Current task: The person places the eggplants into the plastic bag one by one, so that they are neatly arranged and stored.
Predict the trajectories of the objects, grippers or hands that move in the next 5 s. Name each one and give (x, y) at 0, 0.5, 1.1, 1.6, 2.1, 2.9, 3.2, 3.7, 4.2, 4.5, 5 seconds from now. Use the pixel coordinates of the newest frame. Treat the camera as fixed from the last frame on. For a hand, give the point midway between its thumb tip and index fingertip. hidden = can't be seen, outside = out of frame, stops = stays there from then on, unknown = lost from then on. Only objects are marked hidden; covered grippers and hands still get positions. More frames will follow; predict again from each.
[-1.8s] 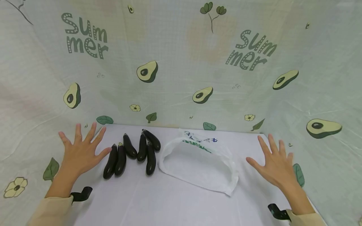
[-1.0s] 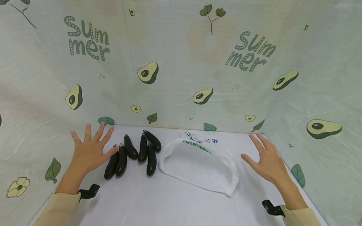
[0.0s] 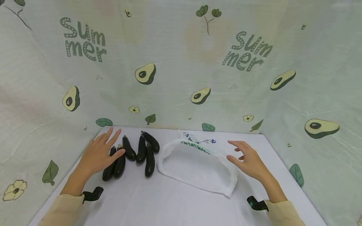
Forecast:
dark purple eggplant: (110, 166) (110, 166) (110, 166) (110, 166) (110, 166) (110, 164) (110, 163) (109, 164) (107, 160) (111, 155) (126, 153)
left hand: (120, 142) (118, 143) (114, 146) (107, 151) (105, 158) (110, 164) (110, 164) (107, 164) (103, 162) (108, 159) (122, 157)
right hand: (230, 151) (227, 154) (223, 157) (221, 157) (221, 158) (221, 157) (221, 156) (220, 156) (220, 154) stops

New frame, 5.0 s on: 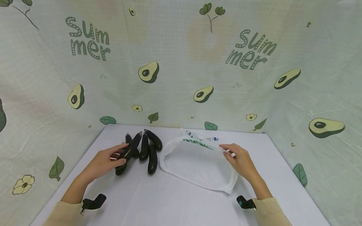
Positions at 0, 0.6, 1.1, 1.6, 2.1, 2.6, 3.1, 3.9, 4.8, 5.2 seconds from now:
dark purple eggplant: (130, 151) (150, 160) (161, 164) (167, 158) (173, 153) (176, 149) (178, 151) (178, 149) (179, 146) (179, 146)
left hand: (125, 154) (145, 165) (157, 167) (167, 160) (172, 155) (176, 152) (177, 153) (175, 154) (179, 149) (178, 147)

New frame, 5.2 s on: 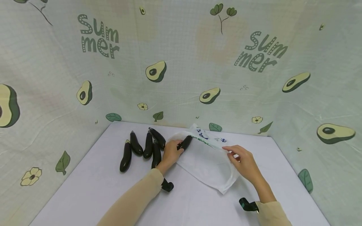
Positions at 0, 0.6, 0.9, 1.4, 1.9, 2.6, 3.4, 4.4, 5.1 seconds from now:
left hand: (183, 146) (182, 148) (177, 149) (156, 145) (138, 146) (127, 150) (126, 155) (126, 158) (120, 157)

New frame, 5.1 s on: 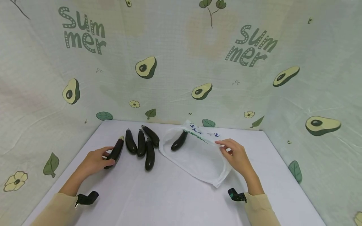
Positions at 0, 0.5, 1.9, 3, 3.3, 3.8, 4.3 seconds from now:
dark purple eggplant: (115, 153) (127, 143) (169, 152) (185, 148) stops
left hand: (112, 157) (123, 148) (165, 157) (183, 151) (184, 150) (185, 151) (184, 148)

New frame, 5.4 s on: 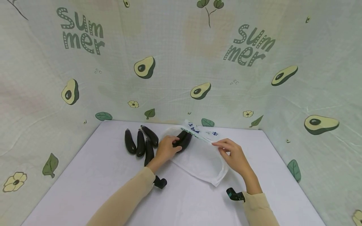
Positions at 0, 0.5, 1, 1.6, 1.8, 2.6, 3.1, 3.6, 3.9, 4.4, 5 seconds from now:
left hand: (181, 144) (173, 142) (158, 136) (136, 138) (131, 140) (129, 141) (128, 143) (122, 144) (120, 146) (121, 144) (129, 144)

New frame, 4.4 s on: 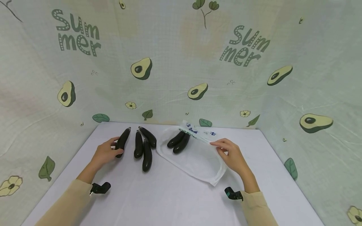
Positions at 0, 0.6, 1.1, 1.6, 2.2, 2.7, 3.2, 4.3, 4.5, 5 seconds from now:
dark purple eggplant: (122, 143) (129, 142) (137, 148) (146, 152) (156, 154) (166, 153) (180, 151) (189, 150) stops
left hand: (119, 146) (127, 145) (133, 152) (142, 156) (151, 159) (164, 157) (178, 155) (187, 153) stops

